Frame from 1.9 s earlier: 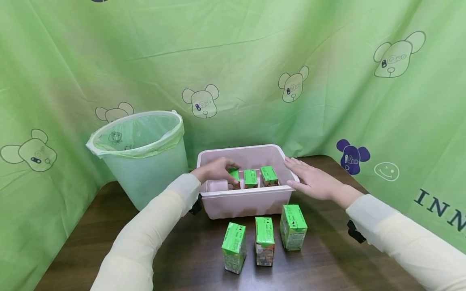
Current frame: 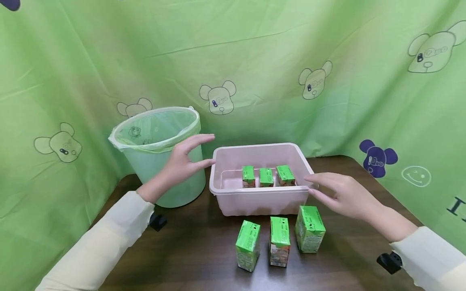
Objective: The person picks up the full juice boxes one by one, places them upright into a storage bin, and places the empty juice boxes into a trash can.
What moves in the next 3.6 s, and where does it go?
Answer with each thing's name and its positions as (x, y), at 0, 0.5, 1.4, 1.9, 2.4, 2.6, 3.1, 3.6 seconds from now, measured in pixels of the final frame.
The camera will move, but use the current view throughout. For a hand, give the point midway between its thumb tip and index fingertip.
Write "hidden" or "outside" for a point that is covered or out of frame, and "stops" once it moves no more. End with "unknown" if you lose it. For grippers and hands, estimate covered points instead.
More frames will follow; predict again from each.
green juice box: (309, 230) (309, 230) (309, 230) (309, 230) (310, 229) (311, 226) (314, 217) (300, 190)
left hand: (227, 150) (179, 144) (159, 144) stops
right hand: (320, 185) (327, 198) (324, 217) (318, 219) (317, 217) (319, 215) (323, 207) (310, 180)

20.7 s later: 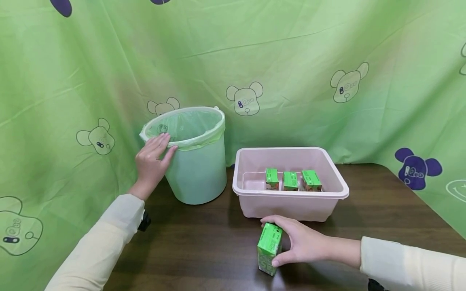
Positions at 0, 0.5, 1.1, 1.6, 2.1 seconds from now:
green juice box: (269, 249) (267, 246) (255, 218) (242, 177) (224, 131)
right hand: (277, 241) (275, 237) (265, 210) (252, 170) (236, 124)

